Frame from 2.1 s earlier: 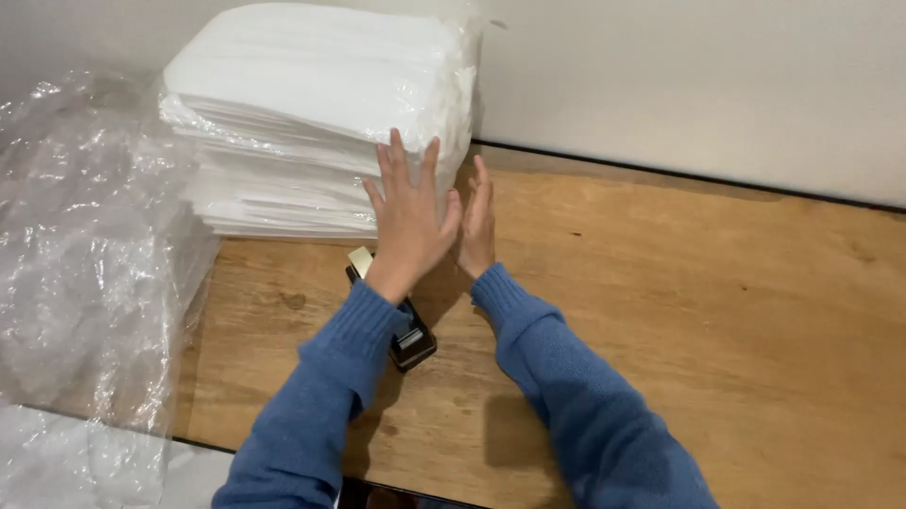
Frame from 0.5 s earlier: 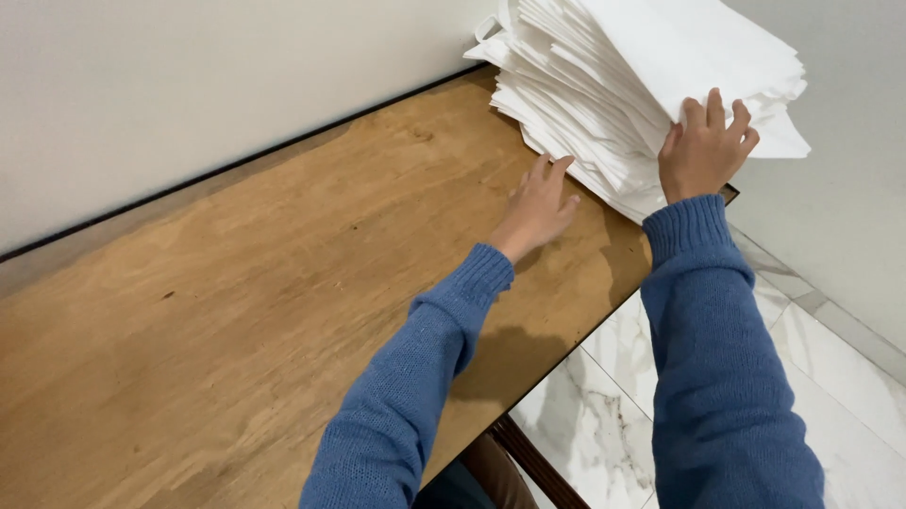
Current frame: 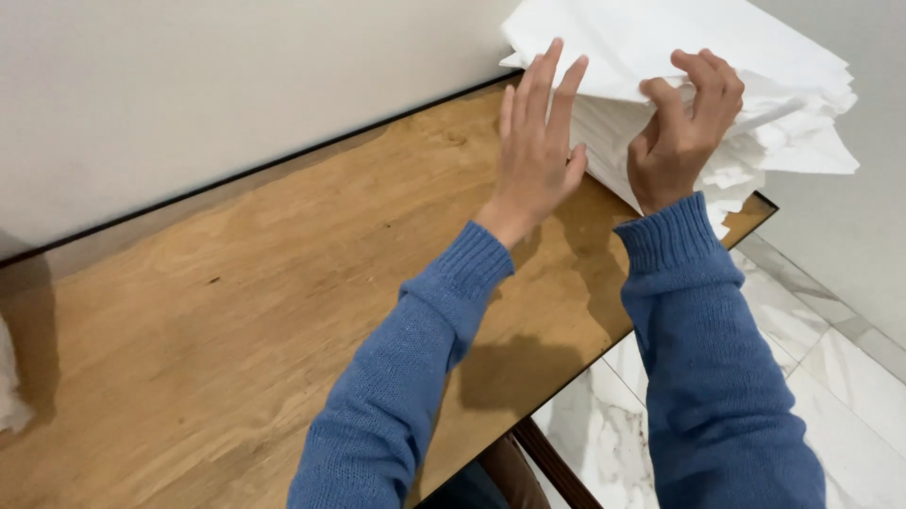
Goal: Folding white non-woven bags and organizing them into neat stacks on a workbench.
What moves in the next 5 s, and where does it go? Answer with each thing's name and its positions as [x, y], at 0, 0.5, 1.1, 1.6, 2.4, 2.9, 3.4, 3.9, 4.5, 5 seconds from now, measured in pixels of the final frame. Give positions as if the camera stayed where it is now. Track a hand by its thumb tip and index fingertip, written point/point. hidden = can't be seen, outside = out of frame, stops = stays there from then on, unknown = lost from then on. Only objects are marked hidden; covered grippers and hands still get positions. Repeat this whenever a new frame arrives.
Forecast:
white non-woven bag: [672, 45] [366, 165] [314, 301] [322, 298] [324, 299] [315, 307] [315, 307] [315, 307] [315, 307] hidden
white non-woven bag: hidden [701, 58] [701, 58] [701, 58] [701, 58] [701, 58] [717, 57] [541, 115] [349, 274] [335, 292]
left hand: [571, 142]/[582, 61] [303, 154]/[290, 139] [281, 290]/[263, 264] [333, 288]/[316, 269] [416, 263]/[399, 234] [646, 224]/[673, 186] [649, 128]/[689, 63] [416, 123]/[426, 111] [203, 299]/[187, 292] [217, 337]/[191, 315]
right hand: [677, 110]/[650, 91] [356, 271]/[388, 159] [313, 371]/[303, 325] [342, 288]/[346, 264] [458, 236]/[456, 217] [731, 142]/[761, 108] [751, 133]/[719, 111] [472, 215]/[521, 160] [374, 326]/[336, 309] [322, 379]/[310, 347]

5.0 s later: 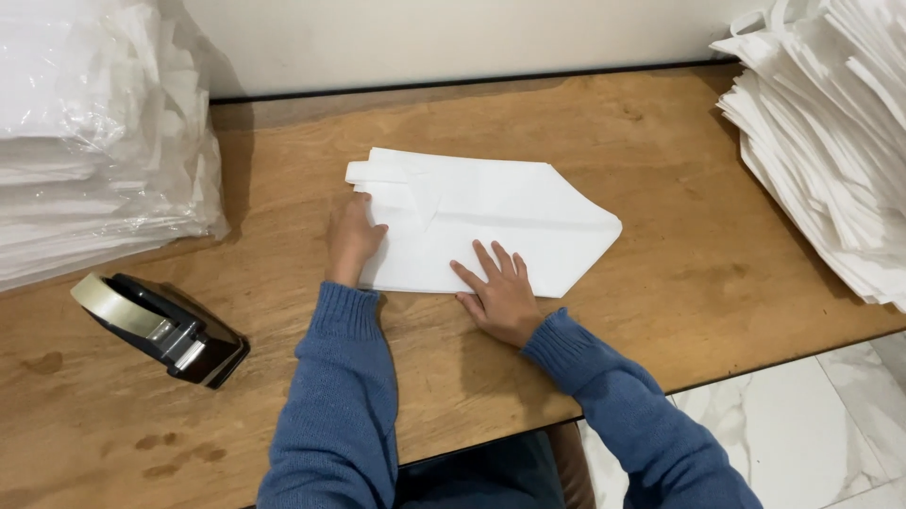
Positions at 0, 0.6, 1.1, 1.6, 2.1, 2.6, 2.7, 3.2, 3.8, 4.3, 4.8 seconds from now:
white non-woven bag: [481, 223] [475, 225] [440, 207] [443, 201] [413, 217] [413, 217] [413, 217] [413, 217] [413, 217] hidden hidden
white non-woven bag: outside outside outside outside outside outside outside [835, 70] [444, 177] [442, 199] [440, 195]
left hand: [380, 226]/[362, 199] [369, 206]/[352, 190] [334, 202]/[315, 190] [386, 193]/[354, 159] [727, 215]/[728, 180] [809, 213]/[834, 170] [829, 178]/[888, 125] [732, 47]/[731, 52] [333, 193]/[303, 155] [343, 209]/[315, 197] [388, 201]/[352, 164]
right hand: [458, 296]/[452, 265] [592, 223]/[619, 203] [561, 197]/[571, 168] [558, 196]/[574, 169] [795, 174]/[852, 142] outside outside [715, 168]/outside [492, 226]/[446, 195] [439, 274]/[435, 226] [439, 261]/[438, 213]

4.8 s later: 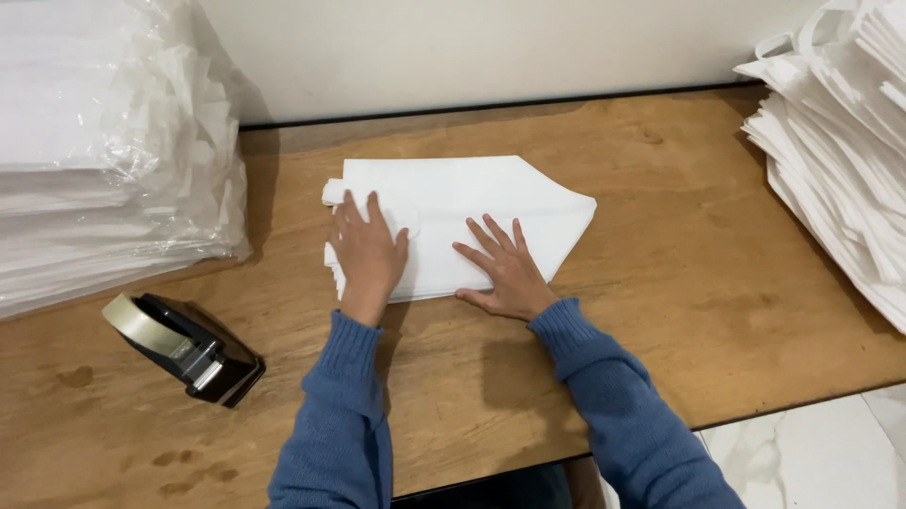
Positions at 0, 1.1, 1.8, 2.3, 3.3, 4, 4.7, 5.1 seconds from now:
white non-woven bag: [456, 226] [424, 233] [424, 233] hidden hidden hidden hidden hidden
white non-woven bag: hidden outside [758, 169] [465, 215] [459, 220] [433, 232] stops
white non-woven bag: hidden hidden hidden hidden hidden outside outside [754, 209]
left hand: [403, 234]/[369, 198] [825, 267]/[881, 206] [601, 176]/[601, 155] [340, 236]/[324, 218] [366, 267]/[364, 237] [764, 320]/[783, 287] outside [641, 179]/[649, 195]
right hand: [453, 294]/[453, 246] outside [596, 236]/[687, 194] [492, 267]/[450, 245] [440, 298]/[441, 251] outside outside [692, 241]/[851, 184]

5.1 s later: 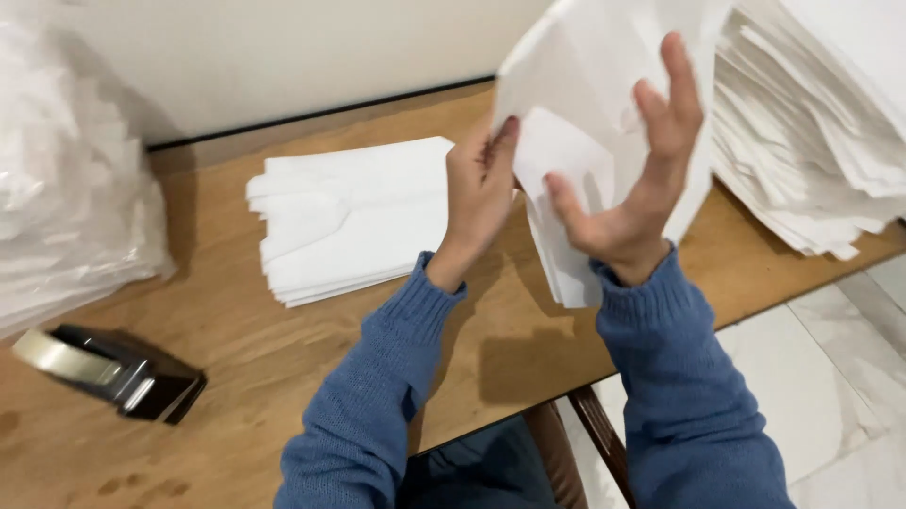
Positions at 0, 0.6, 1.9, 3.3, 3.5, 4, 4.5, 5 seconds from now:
white non-woven bag: [609, 134] [389, 196] [383, 211] hidden hidden hidden hidden hidden
white non-woven bag: [856, 49] [856, 49] [856, 49] [404, 188] [392, 197] [392, 208] [373, 208] [355, 222]
left hand: [513, 123]/[526, 138] [276, 231]/[232, 220] [728, 285]/[744, 253] [294, 191]/[263, 168] [297, 199]/[267, 176] [338, 221]/[311, 207] [477, 186]/[446, 139] [708, 250]/[727, 213]
right hand: [551, 167]/[643, 87] [433, 247]/[396, 219] [865, 158]/outside [428, 231]/[385, 201] [399, 253]/[376, 220] [382, 275]/[374, 234] [525, 191]/[523, 173] [876, 168]/outside

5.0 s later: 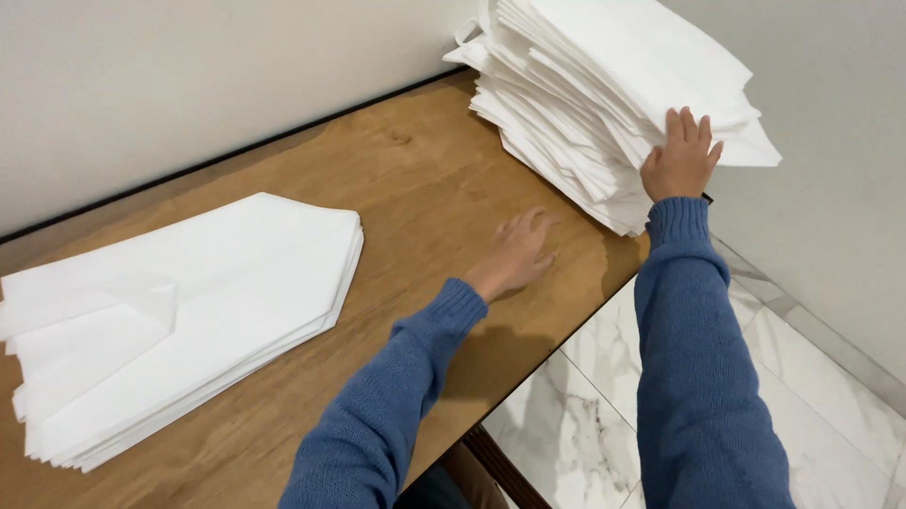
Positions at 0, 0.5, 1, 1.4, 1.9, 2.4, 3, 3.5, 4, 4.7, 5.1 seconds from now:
white non-woven bag: [644, 57] [605, 41] [301, 156] [153, 280] [173, 296] [198, 290] [198, 290] [198, 290] [198, 290] hidden hidden
white non-woven bag: hidden hidden [558, 76] [558, 76] [558, 76] [558, 76] [558, 76] [632, 74] [238, 162] [169, 280] [169, 301]
left hand: [552, 257]/[558, 219] [558, 172]/[546, 108] [165, 185]/[149, 170] [30, 346]/outside [85, 399]/[26, 370] [325, 266]/[291, 215] [600, 188]/[605, 146] [502, 107]/[525, 40] [39, 170]/[91, 177] [209, 372]/[194, 351] [380, 225]/[372, 208]
right hand: [659, 154]/[672, 114] [671, 120]/[646, 93] [258, 321]/[258, 226] [269, 281]/[202, 265] [229, 352]/[237, 306] [346, 260]/[348, 222] [682, 143]/[687, 115] [715, 107]/[696, 98] [451, 148]/[431, 145] [347, 254]/[326, 249] [463, 177]/[456, 146]

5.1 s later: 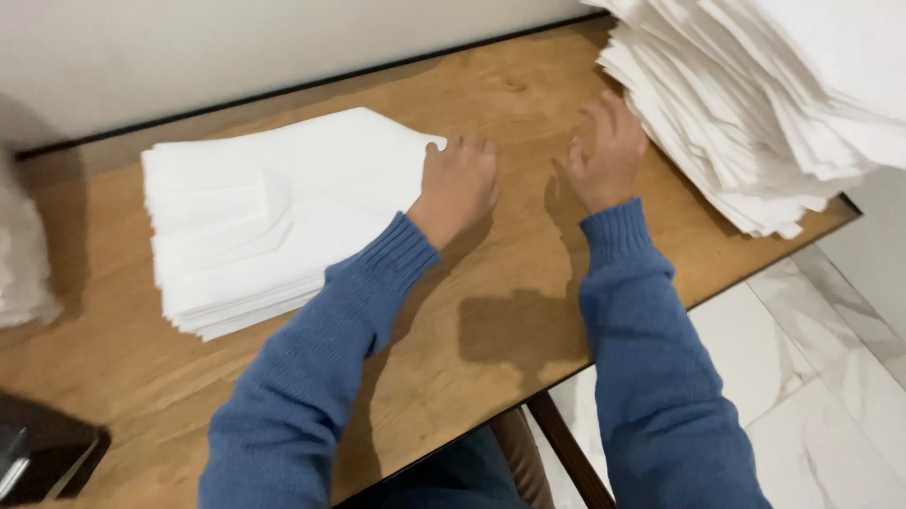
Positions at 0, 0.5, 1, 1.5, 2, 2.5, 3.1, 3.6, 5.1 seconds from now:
white non-woven bag: [842, 57] [896, 61] [804, 93] [234, 176] [259, 207] [324, 196] [324, 196] [324, 196] hidden
white non-woven bag: hidden hidden [878, 54] [878, 54] [878, 54] [878, 54] [835, 76] [454, 74] [257, 200]
left hand: [486, 181]/[482, 162] [669, 197]/[690, 175] [527, 41]/[546, 35] [207, 213]/[222, 188] [303, 226]/[288, 178] [588, 196]/[600, 168] [638, 124]/[695, 62] [315, 56]/[351, 20] [167, 255]/[144, 230]
right hand: [583, 144]/[585, 110] [787, 121]/[848, 84] [742, 168]/[730, 109] [430, 183]/[399, 163] [405, 229]/[415, 186] [740, 103]/[788, 65] [768, 155]/[770, 118] [562, 181]/[529, 143] [434, 181]/[451, 131]

